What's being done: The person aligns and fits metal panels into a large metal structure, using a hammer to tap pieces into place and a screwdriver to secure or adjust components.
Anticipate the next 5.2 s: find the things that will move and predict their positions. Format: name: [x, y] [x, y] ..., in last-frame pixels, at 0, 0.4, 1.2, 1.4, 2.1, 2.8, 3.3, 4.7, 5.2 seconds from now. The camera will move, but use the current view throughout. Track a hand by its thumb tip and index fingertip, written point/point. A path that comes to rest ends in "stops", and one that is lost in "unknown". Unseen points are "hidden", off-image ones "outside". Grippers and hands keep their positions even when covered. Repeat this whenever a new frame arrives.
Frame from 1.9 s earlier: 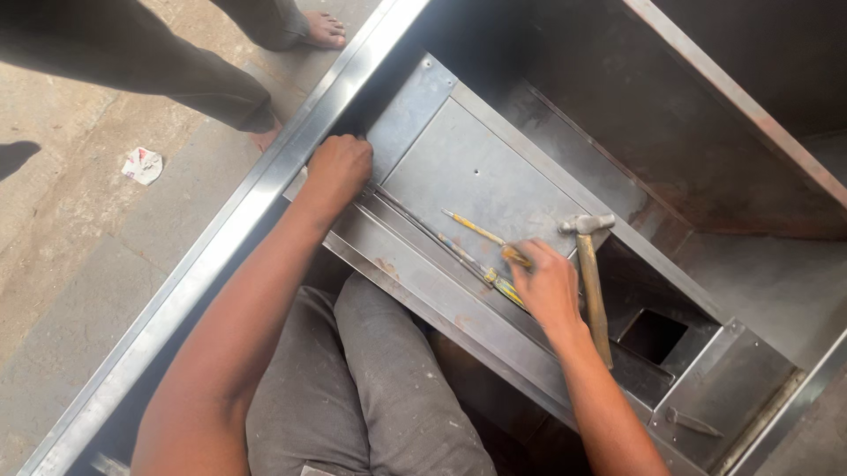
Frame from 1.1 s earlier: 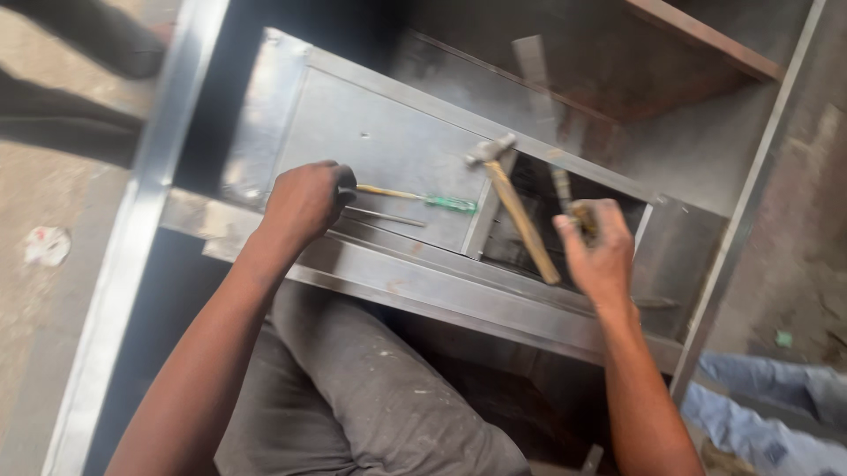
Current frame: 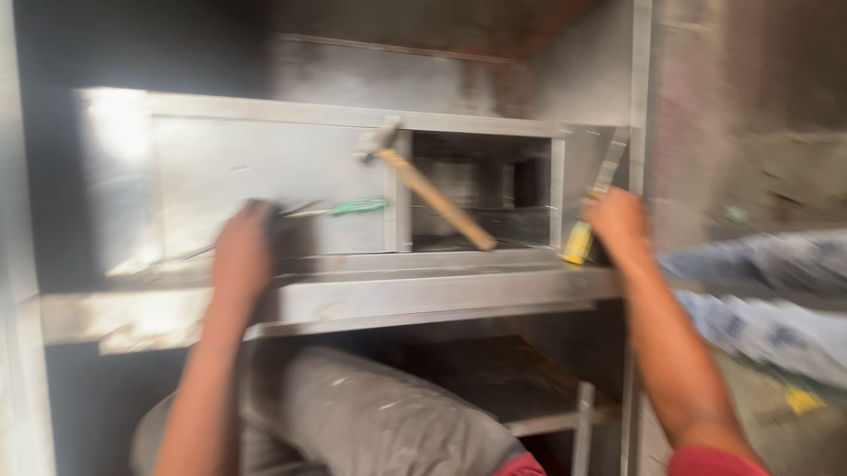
long yellow-handled screwdriver: [603, 182] [584, 203] stops
green-handled screwdriver: [333, 210] [333, 210] [333, 210] [333, 210] [336, 224] [443, 338] hidden hidden hidden
small amber-handled screwdriver: [596, 194] [506, 175] [440, 167] [409, 183] [398, 217] [407, 297] [412, 353] [288, 281] [288, 281]
thin tapered steel rod: [271, 218] [243, 230] [214, 241] [182, 207] [255, 231] [107, 189] [111, 180] [235, 166] [233, 152]
left hand: [246, 236]/[256, 214] [257, 249]/[257, 224] [228, 233]/[224, 225] [188, 218]/[187, 205] [307, 230]/[304, 220] [120, 167]/[108, 164] [145, 161]/[136, 162] [140, 171]/[71, 146] [127, 155]/[61, 141]
right hand: [563, 207]/[575, 206] [490, 182]/[501, 180] [416, 173]/[425, 166] [393, 190]/[404, 182] [376, 234]/[389, 224] [450, 344]/[462, 342] [397, 376]/[405, 378] [228, 162]/[230, 174] [219, 150]/[224, 166]

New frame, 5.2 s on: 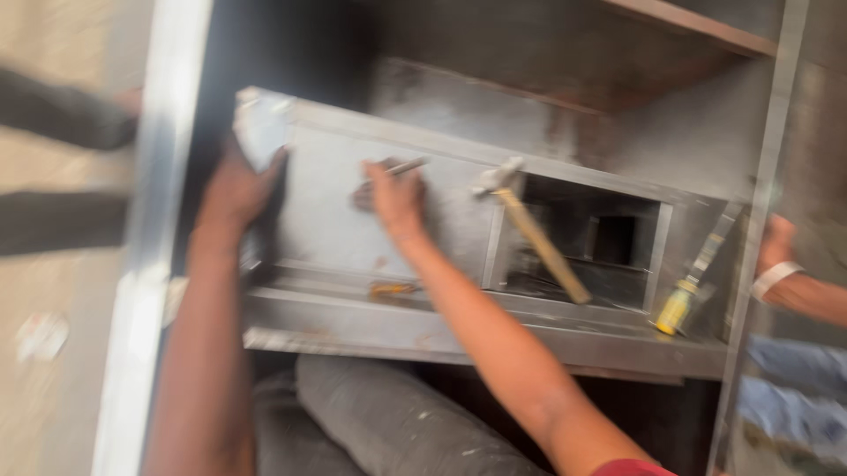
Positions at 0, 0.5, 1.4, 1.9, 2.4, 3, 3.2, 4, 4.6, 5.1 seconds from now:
ball-peen hammer with wooden handle: [531, 230] [531, 230] [511, 219] [494, 224] [401, 330] [380, 358] [367, 378] [392, 333] [323, 322] [385, 334]
small amber-handled screwdriver: [401, 288] [401, 288] [413, 280] [99, 305] [100, 398] [292, 425] [283, 412] [107, 379] [177, 322] [181, 322]
thin tapered steel rod: [398, 169] [386, 178] [374, 195] stops
left hand: [283, 151]/[227, 128] [278, 168]/[229, 121] [381, 287]/[385, 281] [125, 295]/[83, 287] [128, 384]/[131, 362] [314, 425]/[295, 406] [298, 417]/[292, 393] [111, 381]/[93, 364] [190, 323]/[171, 309] [194, 322]/[182, 307]
right hand: [369, 162]/[367, 176] [364, 162]/[361, 179] [489, 237]/[515, 206] [489, 276]/[482, 205] [386, 388]/[364, 380] [370, 412]/[349, 395] [374, 427]/[336, 429] [377, 369]/[391, 376] [315, 370]/[312, 316] [368, 368]/[369, 327]

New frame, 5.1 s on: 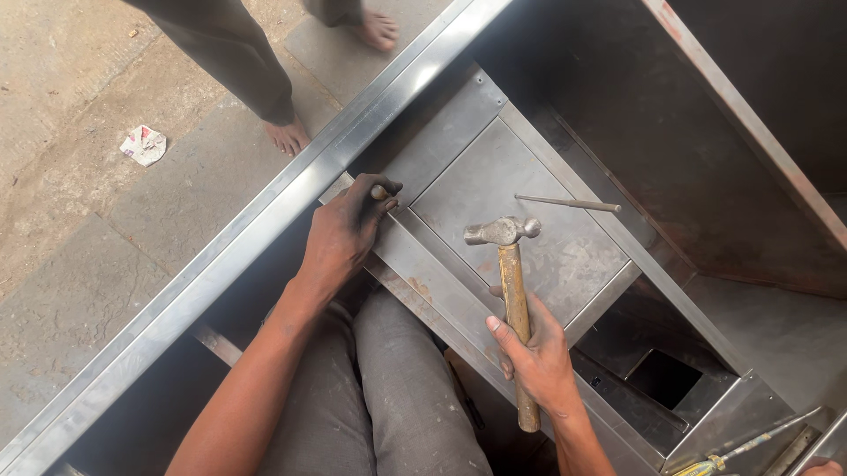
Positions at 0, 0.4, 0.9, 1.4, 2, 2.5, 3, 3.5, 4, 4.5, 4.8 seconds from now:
ball-peen hammer with wooden handle: [515, 304] [505, 309] [506, 309] [499, 301] [469, 239] [466, 245] [464, 236] [510, 273] [592, 334] [486, 404] [470, 369]
small amber-handled screwdriver: [379, 194] [396, 190] [388, 191] [353, 190] [398, 193] [399, 198] [405, 192] [404, 191] [397, 200] [320, 109] [327, 125]
left hand: [394, 200]/[390, 184] [392, 208]/[393, 182] [396, 210]/[391, 188] [394, 203]/[391, 201] [397, 214]/[400, 193] [399, 220]/[401, 194] [396, 221]/[398, 195] [405, 217]/[407, 200] [413, 222]/[414, 197] [346, 123]/[335, 116] [358, 131]/[340, 137]
right hand: [489, 320]/[494, 293] [479, 326]/[485, 298] [483, 326]/[489, 298] [491, 333]/[503, 301] [483, 282]/[475, 226] [487, 284]/[474, 229] [488, 274]/[478, 228] [519, 307]/[522, 257] [585, 359]/[607, 318] [488, 420]/[488, 389] [467, 326]/[470, 312]

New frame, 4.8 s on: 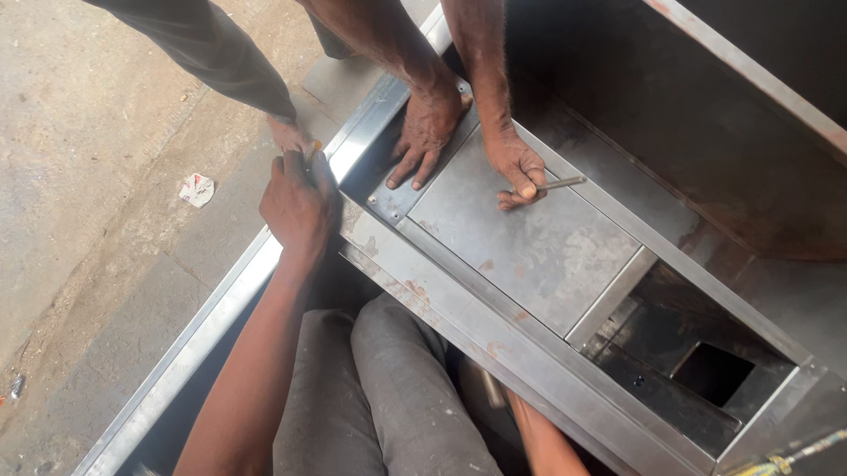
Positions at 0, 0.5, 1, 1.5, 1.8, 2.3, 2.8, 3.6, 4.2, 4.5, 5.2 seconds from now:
ball-peen hammer with wooden handle: [491, 387] [501, 418] [515, 458] outside [585, 468] [585, 431] [562, 420] [429, 278] [421, 251] [400, 254] [581, 337]
small amber-handled screwdriver: [311, 153] [318, 149] [332, 154] [504, 281] stops
left hand: [319, 156]/[305, 164] [328, 153]/[314, 164] [349, 164]/[333, 165] [488, 311]/[495, 285] outside outside/[302, 453] [391, 237]/[393, 240] [406, 249]/[418, 257] [417, 252]/[426, 260] [417, 255]/[425, 262] [378, 282]/[376, 288]
right hand: [484, 342]/[489, 326] [471, 318]/[481, 307] [491, 334]/[504, 318] outside outside/[564, 466] [555, 436]/[573, 423] [535, 437]/[550, 404] [446, 313]/[438, 258] [436, 275]/[408, 238] [426, 289]/[391, 252] [579, 368]/[588, 330]

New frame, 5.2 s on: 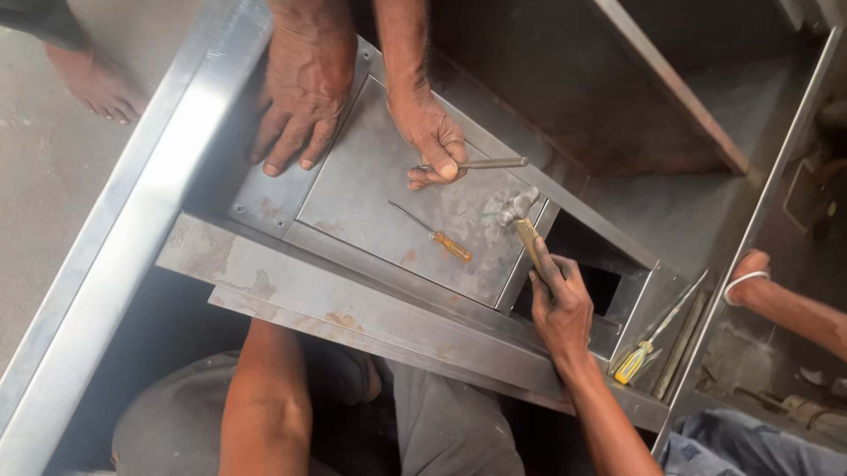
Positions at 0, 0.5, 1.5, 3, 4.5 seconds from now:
ball-peen hammer with wooden handle: [533, 247] [516, 205] [553, 247] [508, 246] [535, 249]
small amber-handled screwdriver: [435, 235] [435, 235] [266, 217] [282, 215] [431, 219]
left hand: [289, 262]/[287, 268] [290, 233]/[289, 240] [309, 238]/[291, 225] [306, 226]/[297, 209] [309, 276]/[304, 273]
right hand: [537, 275]/[541, 239] [492, 262]/[498, 227] [542, 252]/[576, 214] [517, 274]/[508, 224] [532, 293]/[533, 269]

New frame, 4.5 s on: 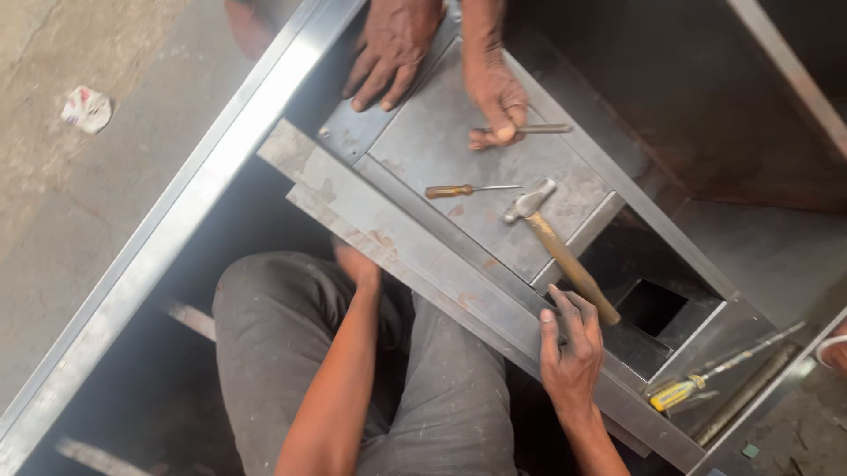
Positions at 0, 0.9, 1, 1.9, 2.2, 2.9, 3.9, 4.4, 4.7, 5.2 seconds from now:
left hand: [355, 251]/[352, 248] [361, 258]/[364, 261] [348, 277]/[351, 282] [355, 200]/[369, 197] [357, 200]/[371, 199] [344, 211]/[357, 202] [344, 211]/[359, 203] [344, 202]/[362, 198] [339, 206]/[355, 201] [345, 206]/[355, 197]
right hand: [546, 313]/[553, 290] [567, 330]/[564, 321] [565, 332]/[562, 319] [558, 334]/[555, 318] [560, 334]/[557, 319] [556, 334]/[556, 318] [558, 333]/[558, 316] [556, 332]/[555, 317] [553, 333]/[554, 319] [554, 328]/[556, 312]

